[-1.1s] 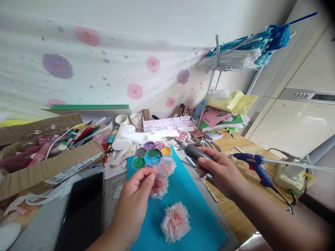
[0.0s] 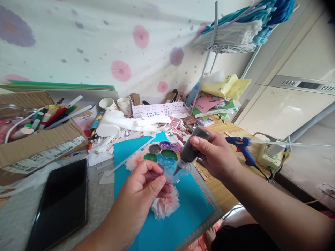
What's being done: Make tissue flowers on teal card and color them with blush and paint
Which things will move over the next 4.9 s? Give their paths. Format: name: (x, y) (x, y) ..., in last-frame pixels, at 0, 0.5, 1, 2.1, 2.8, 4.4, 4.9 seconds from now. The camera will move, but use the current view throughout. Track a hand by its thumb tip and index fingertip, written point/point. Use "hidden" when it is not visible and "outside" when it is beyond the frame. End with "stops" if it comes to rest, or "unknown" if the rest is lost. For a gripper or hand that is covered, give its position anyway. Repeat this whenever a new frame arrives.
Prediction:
dark grey paint squeeze bottle: (193, 147) (197, 143) hidden (188, 151) (189, 154) hidden (205, 135)
left hand: (163, 172)/(160, 175) (165, 172)/(160, 175) (165, 170)/(159, 174) (170, 177)/(164, 180) (170, 178)/(165, 180) (173, 179)/(162, 183) (168, 175)/(160, 179)

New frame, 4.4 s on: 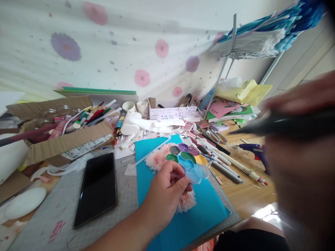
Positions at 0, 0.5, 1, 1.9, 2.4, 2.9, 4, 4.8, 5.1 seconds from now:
flower-shaped clear paint palette: (187, 163) (183, 162) (184, 160) (184, 161) (183, 159) (183, 160) (183, 159) (178, 156) (169, 149)
dark grey paint squeeze bottle: hidden (226, 137) (211, 147) (210, 152) (214, 146) (208, 154) (211, 149) (226, 138) (222, 124)
left hand: (192, 175)/(181, 179) (187, 172)/(180, 175) (185, 170)/(180, 174) (187, 172)/(182, 174) (184, 169)/(180, 171) (186, 170)/(181, 172) (185, 171)/(179, 172) (179, 164)/(175, 166) (170, 157)/(169, 160)

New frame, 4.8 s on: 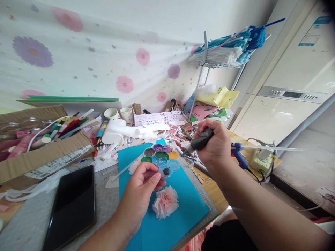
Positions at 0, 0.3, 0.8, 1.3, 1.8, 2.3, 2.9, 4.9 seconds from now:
flower-shaped clear paint palette: (160, 162) (151, 155) (134, 150) (135, 146) (138, 147) (154, 153) (154, 155) (141, 166)
dark grey paint squeeze bottle: (200, 141) (198, 128) (150, 168) (136, 163) (144, 166) (156, 176) (158, 178) hidden
small clear bottle cap: hidden hidden hidden hidden hidden (164, 157) (162, 169) hidden
left hand: (161, 169)/(157, 172) (151, 163)/(151, 166) (149, 163)/(143, 155) (147, 159)/(141, 154) (156, 169)/(145, 164) (166, 183)/(159, 168) (166, 185)/(161, 173) (142, 158)/(142, 165)
right hand: (206, 118)/(209, 129) (204, 117)/(207, 126) (143, 179)/(152, 180) (176, 155)/(171, 158) (186, 158)/(185, 163) (168, 152)/(163, 155) (160, 165)/(166, 170) outside

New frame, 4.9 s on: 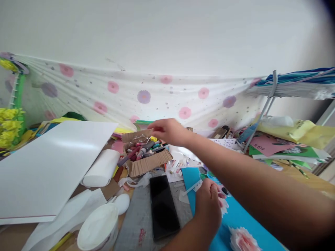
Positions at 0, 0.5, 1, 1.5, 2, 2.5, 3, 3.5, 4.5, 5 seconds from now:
flower-shaped clear paint palette: (219, 189) (220, 177) (213, 170) (217, 180) (227, 187) (227, 189) (228, 189) (227, 189) (229, 189) (230, 190)
thin blue paintbrush: hidden (270, 198) (253, 191) (300, 183) (282, 189) (280, 192) (287, 197) (291, 201) (282, 196) (280, 194)
left hand: (220, 181)/(219, 189) (221, 180)/(211, 175) (215, 173)/(201, 161) (219, 186)/(198, 171) (231, 199)/(221, 199) (233, 202)/(225, 201) (234, 201)/(225, 201) (233, 202)/(224, 200) (235, 202)/(227, 199) (237, 202)/(228, 199)
right hand: (152, 134)/(148, 131) (287, 198)/(288, 206) (268, 198)/(262, 199) (296, 188)/(288, 188) (276, 190)/(272, 190) (272, 196)/(268, 193) (278, 200)/(273, 198) (278, 203)/(274, 202) (271, 201)/(267, 199) (268, 197)/(268, 202)

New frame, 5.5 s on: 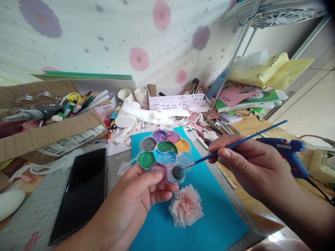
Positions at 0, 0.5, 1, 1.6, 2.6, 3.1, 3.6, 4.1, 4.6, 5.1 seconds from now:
flower-shaped clear paint palette: (165, 156) (154, 145) (154, 144) (156, 147) stops
thin blue paintbrush: (232, 146) (240, 142) (228, 162) (224, 164) (225, 167) (225, 166) (224, 163) (221, 164) (221, 163) (225, 163)
left hand: (168, 172)/(162, 169) (157, 160)/(154, 156) (156, 159)/(155, 156) (157, 159)/(159, 157) (158, 159)/(159, 158) (159, 159)/(159, 158) stops
right hand: (216, 151)/(211, 154) (230, 150)/(222, 147) (220, 165)/(217, 169) (215, 170)/(214, 174) (214, 174)/(214, 178) (215, 174)/(214, 177) (214, 171)/(213, 175) (211, 170)/(210, 174) (210, 168)/(207, 172) (215, 169)/(213, 171)

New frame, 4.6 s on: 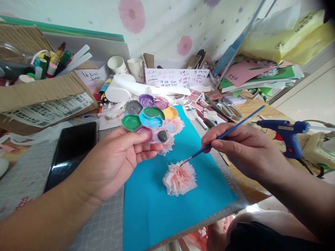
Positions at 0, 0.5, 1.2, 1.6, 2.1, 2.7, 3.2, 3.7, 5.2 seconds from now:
flower-shaped clear paint palette: (151, 121) (151, 120) (152, 120) (153, 119) (149, 120) (145, 123) stops
thin blue paintbrush: (222, 136) (227, 136) (227, 137) (227, 137) (221, 133) (221, 132) (220, 132) (222, 131) (215, 132)
left hand: (154, 134)/(154, 131) (155, 133)/(152, 133) (154, 133)/(153, 130) (156, 133)/(152, 129) (150, 135)/(141, 132) (142, 138)/(134, 134) (142, 138)/(135, 131) (142, 139)/(134, 134) (145, 140)/(131, 136)
right hand: (208, 142)/(205, 146) (215, 142)/(212, 144) (215, 144)/(215, 148) (216, 142)/(218, 147) (211, 139)/(211, 144) (209, 138)/(209, 145) (208, 138)/(207, 145) (209, 138)/(209, 145) (204, 137)/(202, 143)

